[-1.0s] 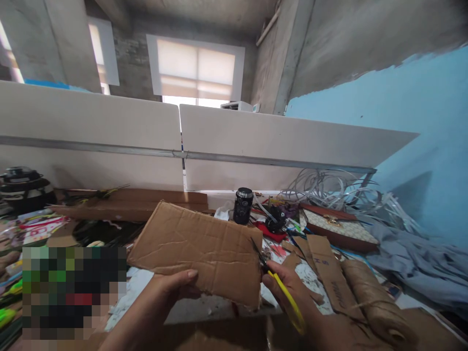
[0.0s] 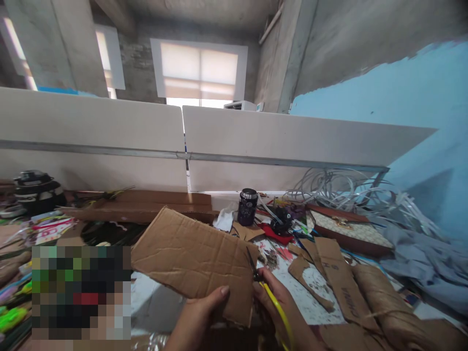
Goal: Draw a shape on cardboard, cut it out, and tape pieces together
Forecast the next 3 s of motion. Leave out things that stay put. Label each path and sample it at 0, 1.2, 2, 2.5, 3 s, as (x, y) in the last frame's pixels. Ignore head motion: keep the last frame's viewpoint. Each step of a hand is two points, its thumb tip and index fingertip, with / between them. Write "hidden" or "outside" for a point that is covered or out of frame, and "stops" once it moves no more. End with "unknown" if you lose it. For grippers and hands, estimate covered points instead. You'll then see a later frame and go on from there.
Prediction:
left hand: (228, 288)/(234, 286) (231, 290)/(233, 275) (231, 291)/(237, 281) (234, 292)/(238, 275) (226, 293)/(237, 285)
right hand: (252, 280)/(242, 271) (253, 279)/(246, 267) (252, 284)/(245, 270) (252, 281)/(245, 265) (250, 286)/(244, 284)

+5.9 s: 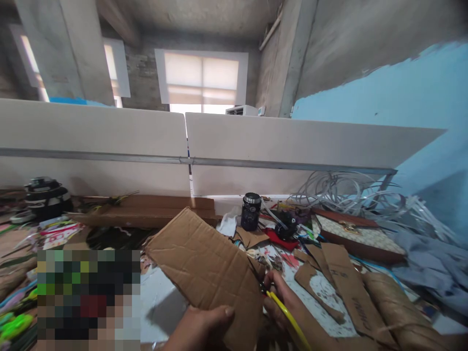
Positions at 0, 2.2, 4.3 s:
brown cardboard sheet: (209, 274) (214, 280) (218, 288)
yellow-handled scissors: (273, 297) (276, 306) (275, 309)
left hand: (234, 310)/(241, 293) (235, 330)/(245, 302) (215, 291)/(220, 279)
right hand: (261, 295)/(266, 294) (257, 303)/(270, 300) (258, 308)/(255, 305)

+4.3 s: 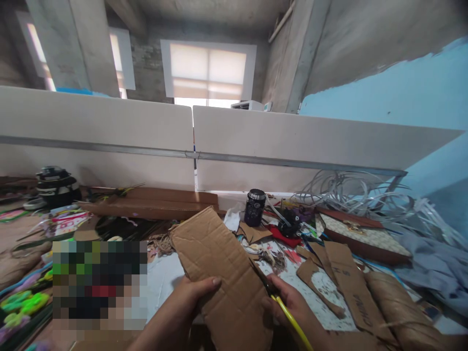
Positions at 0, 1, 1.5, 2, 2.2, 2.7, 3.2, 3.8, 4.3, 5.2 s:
brown cardboard sheet: (223, 277) (221, 280) (221, 280) (223, 279) (224, 281) (228, 285) (227, 285) (230, 286) (232, 288) (236, 296)
yellow-handled scissors: (278, 299) (272, 294) (272, 292) (274, 292) (274, 292) (278, 293) (277, 293) (278, 294) (280, 294) (285, 292)
left hand: (221, 280)/(225, 269) (221, 283)/(227, 275) (222, 281)/(224, 267) (227, 286)/(228, 269) (225, 285)/(230, 268) (229, 290)/(236, 271) (228, 290)/(237, 276) (231, 296)/(236, 270) (233, 297)/(241, 275) (231, 300)/(244, 277)
right hand: (261, 297)/(257, 295) (255, 293)/(251, 287) (254, 292)/(248, 287) unknown

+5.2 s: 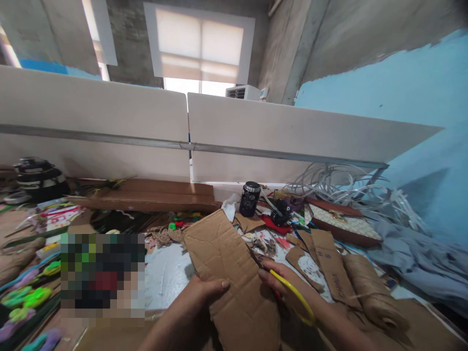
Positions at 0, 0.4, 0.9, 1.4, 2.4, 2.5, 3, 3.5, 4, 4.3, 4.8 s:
left hand: (230, 287)/(241, 265) (232, 287)/(246, 270) (234, 290)/(241, 266) (231, 288)/(241, 269) (236, 298)/(242, 267) (237, 299)/(242, 268) (237, 298)/(244, 266) (237, 302)/(246, 271) (240, 305)/(248, 271) (240, 306)/(247, 272) (239, 308)/(248, 275)
right hand: (256, 271)/(253, 281) (255, 275)/(250, 279) (256, 273)/(248, 275) (255, 274)/(246, 277) (255, 273)/(249, 269) (256, 274)/(250, 273) (256, 269)/(248, 266) (258, 275)/(252, 276) (258, 272)/(251, 270) (258, 274)/(253, 274) (256, 271)/(254, 273)

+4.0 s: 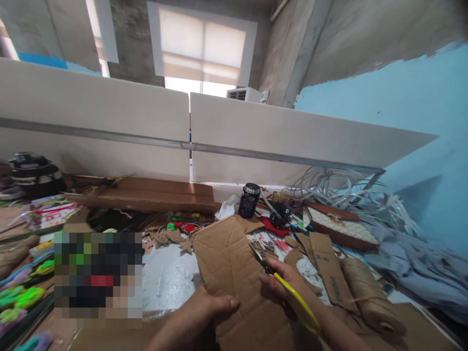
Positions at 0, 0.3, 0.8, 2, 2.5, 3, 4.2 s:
brown cardboard sheet: (240, 288) (239, 288) (238, 287) (231, 290) (231, 293) stops
yellow-handled scissors: (279, 278) (278, 278) (275, 276) (268, 282) (266, 280) (265, 277) (269, 287)
left hand: (240, 307)/(248, 273) (240, 309)/(247, 274) (239, 311)/(247, 277) (221, 265)/(223, 250) (225, 274)/(229, 254) (226, 276)/(230, 258) (233, 286)/(238, 262)
right hand: (258, 275)/(251, 272) (258, 277)/(253, 276) (256, 273)/(254, 275) (249, 280)/(248, 276) (248, 277)/(241, 263) (247, 272)/(241, 261) (251, 285)/(246, 282)

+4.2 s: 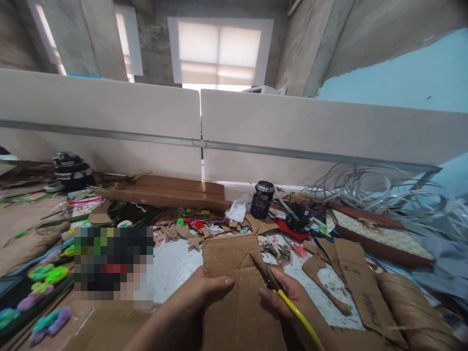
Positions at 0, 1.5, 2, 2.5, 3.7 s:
brown cardboard sheet: (238, 294) (240, 299) (244, 319) (245, 320) (217, 281)
yellow-handled scissors: (281, 293) (282, 294) (284, 293) (286, 293) (266, 284)
left hand: (237, 285)/(246, 262) (238, 292)/(247, 269) (243, 292)/(247, 270) (243, 289)/(248, 267) (205, 241)/(206, 232)

